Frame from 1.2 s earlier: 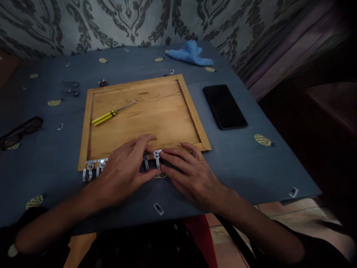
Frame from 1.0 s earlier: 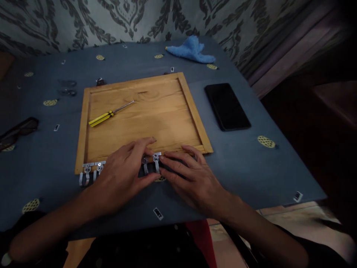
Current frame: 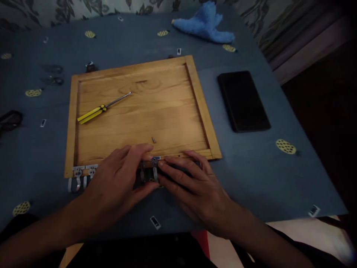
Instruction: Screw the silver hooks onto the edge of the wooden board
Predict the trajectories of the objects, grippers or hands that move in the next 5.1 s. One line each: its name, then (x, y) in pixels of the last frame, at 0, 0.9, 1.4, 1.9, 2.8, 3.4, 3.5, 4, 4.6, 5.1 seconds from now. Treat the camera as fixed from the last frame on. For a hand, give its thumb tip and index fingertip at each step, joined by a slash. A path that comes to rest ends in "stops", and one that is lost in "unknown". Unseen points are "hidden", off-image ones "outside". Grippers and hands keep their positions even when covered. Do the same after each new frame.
small screw: (153, 140) (153, 140) (153, 140) (153, 140) (153, 140) (152, 139) (152, 140) (156, 139) (157, 158) (154, 157)
left hand: (149, 175)/(153, 149) (152, 176)/(152, 151) (154, 181)/(151, 142) (155, 177)/(154, 144) (152, 177)/(153, 149) (151, 177)/(153, 150) (151, 177)/(153, 150) (153, 177)/(153, 148) (152, 177)/(153, 153) (153, 176)/(152, 154)
right hand: (169, 185)/(156, 178) (165, 182)/(155, 175) (166, 182)/(154, 176) (165, 184)/(155, 177) (167, 147)/(159, 150) (156, 141)/(154, 142) (156, 140)/(154, 142) (160, 139)/(157, 143) (159, 158)/(159, 161) (156, 157)/(157, 161)

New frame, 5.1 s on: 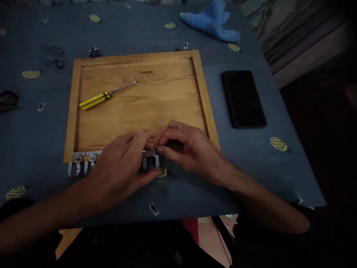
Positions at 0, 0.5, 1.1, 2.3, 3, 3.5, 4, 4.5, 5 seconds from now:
left hand: (155, 166)/(156, 143) (154, 166)/(156, 141) (152, 165)/(156, 138) (153, 166)/(157, 138) (154, 164)/(156, 139) (155, 162)/(158, 150) stops
right hand: (158, 147)/(160, 151) (155, 145)/(160, 152) (171, 165)/(161, 161) (169, 165)/(158, 161) (169, 165)/(157, 166) (168, 166)/(157, 163) (168, 164)/(155, 158) (168, 164)/(151, 157) (168, 164)/(151, 156)

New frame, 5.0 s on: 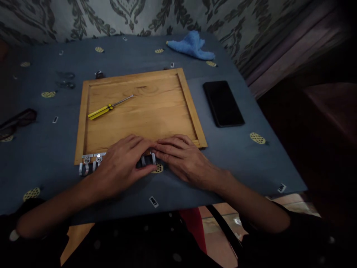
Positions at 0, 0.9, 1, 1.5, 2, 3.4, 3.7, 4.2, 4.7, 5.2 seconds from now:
yellow-handled screwdriver: (109, 108) (113, 107) (113, 108) (91, 71) (134, 121) (145, 127) (146, 128) (148, 129) stops
silver hook rail: (119, 159) (114, 164) stops
left hand: (153, 162)/(155, 149) (110, 112)/(105, 108) (110, 113)/(104, 111) (84, 80)/(83, 75) (142, 122)/(134, 119) (154, 129)/(149, 126) (154, 129)/(149, 126) (157, 131)/(151, 128) unknown

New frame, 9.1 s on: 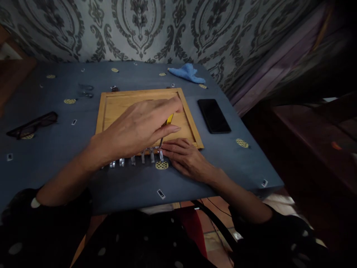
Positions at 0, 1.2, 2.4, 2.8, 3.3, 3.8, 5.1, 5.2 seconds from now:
left hand: (174, 126)/(176, 119) (170, 127)/(179, 118) (167, 125)/(172, 124) (167, 124)/(173, 122) (166, 125)/(169, 122) (171, 124)/(174, 119) (172, 128)/(176, 122) (173, 128)/(174, 122)

